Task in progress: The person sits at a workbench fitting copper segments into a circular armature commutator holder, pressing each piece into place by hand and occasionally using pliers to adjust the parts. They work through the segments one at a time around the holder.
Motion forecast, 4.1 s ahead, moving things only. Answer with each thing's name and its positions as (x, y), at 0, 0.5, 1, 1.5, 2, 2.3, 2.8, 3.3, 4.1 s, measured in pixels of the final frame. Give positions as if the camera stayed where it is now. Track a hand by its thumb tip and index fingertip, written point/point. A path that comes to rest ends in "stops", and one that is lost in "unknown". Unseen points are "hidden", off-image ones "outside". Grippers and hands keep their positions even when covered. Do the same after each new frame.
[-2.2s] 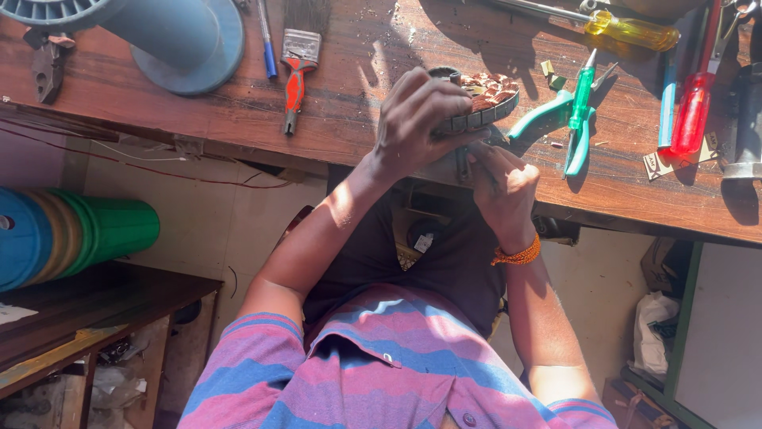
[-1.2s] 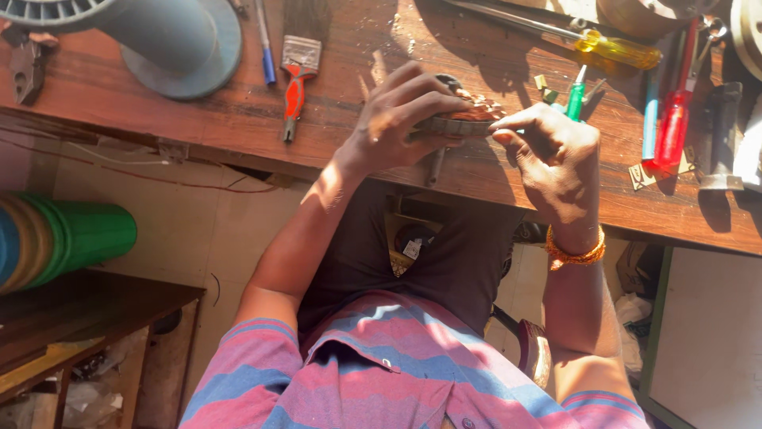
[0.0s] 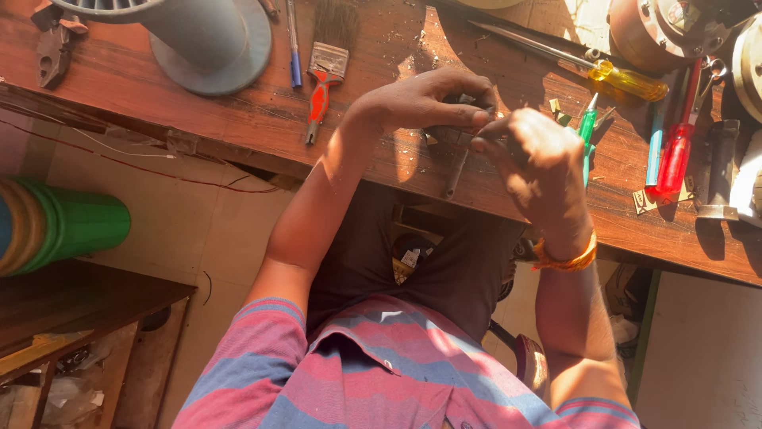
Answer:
round stator with copper windings and shaft: (474, 119) (478, 120) (484, 128) (485, 130) (482, 134) (480, 133) (485, 127) (479, 124) (481, 131)
left hand: (484, 122)/(490, 125) (472, 161)/(497, 123) (475, 155)/(493, 117) (476, 166)/(488, 108) (479, 162)/(482, 117) (483, 162)/(483, 117) (500, 121)/(477, 100) (475, 122)/(483, 123) (473, 172)/(475, 119)
right hand: (473, 142)/(487, 132) (487, 140)/(499, 136) (492, 155)/(494, 151) (477, 174)/(478, 176) (514, 157)/(520, 149) (516, 129)/(520, 125) (500, 103)/(511, 94) (475, 144)/(494, 127) (464, 177)/(470, 177)

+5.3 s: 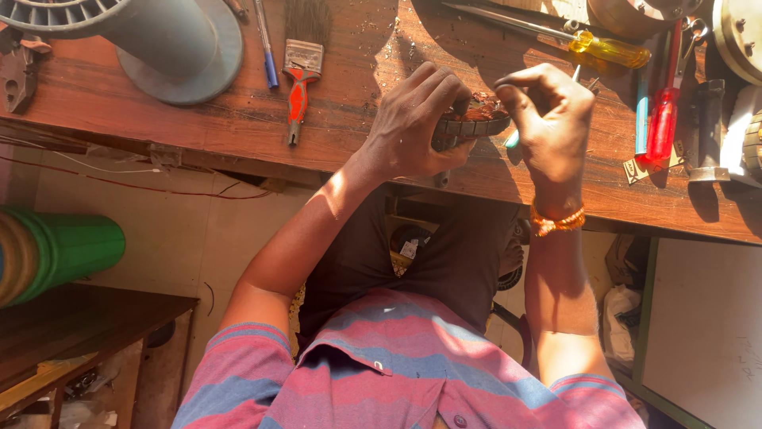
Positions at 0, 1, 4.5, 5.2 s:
round stator with copper windings and shaft: (467, 117) (474, 111) hidden (446, 112)
left hand: (465, 140)/(462, 97) (499, 97)/(487, 75) unknown
right hand: (500, 87)/(499, 85) (505, 83)/(514, 86) (596, 289)/(592, 275) (523, 130)/(498, 142)

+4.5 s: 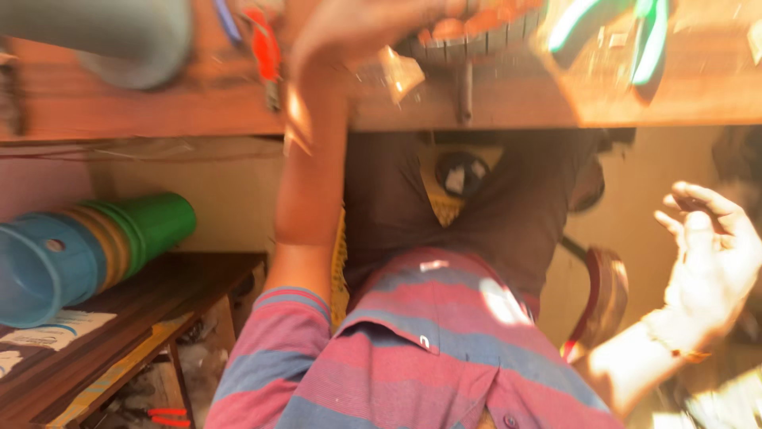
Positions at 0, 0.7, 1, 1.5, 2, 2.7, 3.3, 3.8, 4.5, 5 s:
round stator with copper windings and shaft: hidden (468, 11) (476, 7) (479, 11) (479, 2) outside outside (488, 4) (498, 0) outside
right hand: (693, 205)/(689, 187) (577, 15)/(543, 41) (479, 119)/(464, 133) (522, 116)/(504, 126) outside outside (498, 60)/(495, 61) (557, 19)/(539, 29) outside outside

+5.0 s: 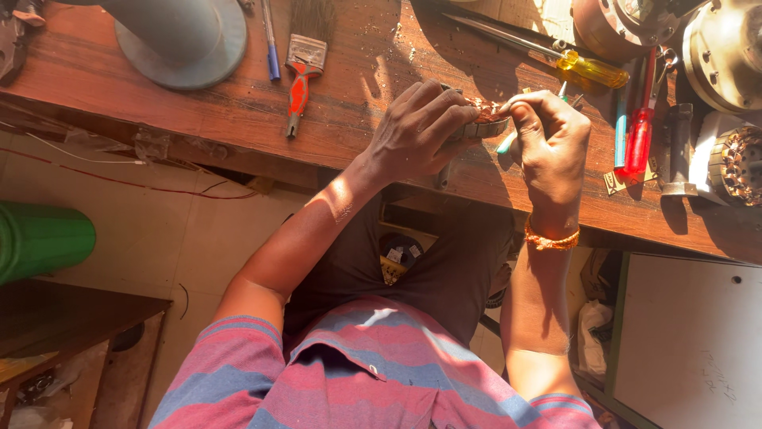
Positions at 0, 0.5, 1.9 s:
round stator with copper windings and shaft: (468, 118) (465, 125) (451, 115)
left hand: (480, 144)/(472, 112) (505, 107)/(490, 82) (443, 120)/(448, 115)
right hand: (511, 103)/(503, 110) (503, 95)/(503, 104) (446, 164)/(444, 160)

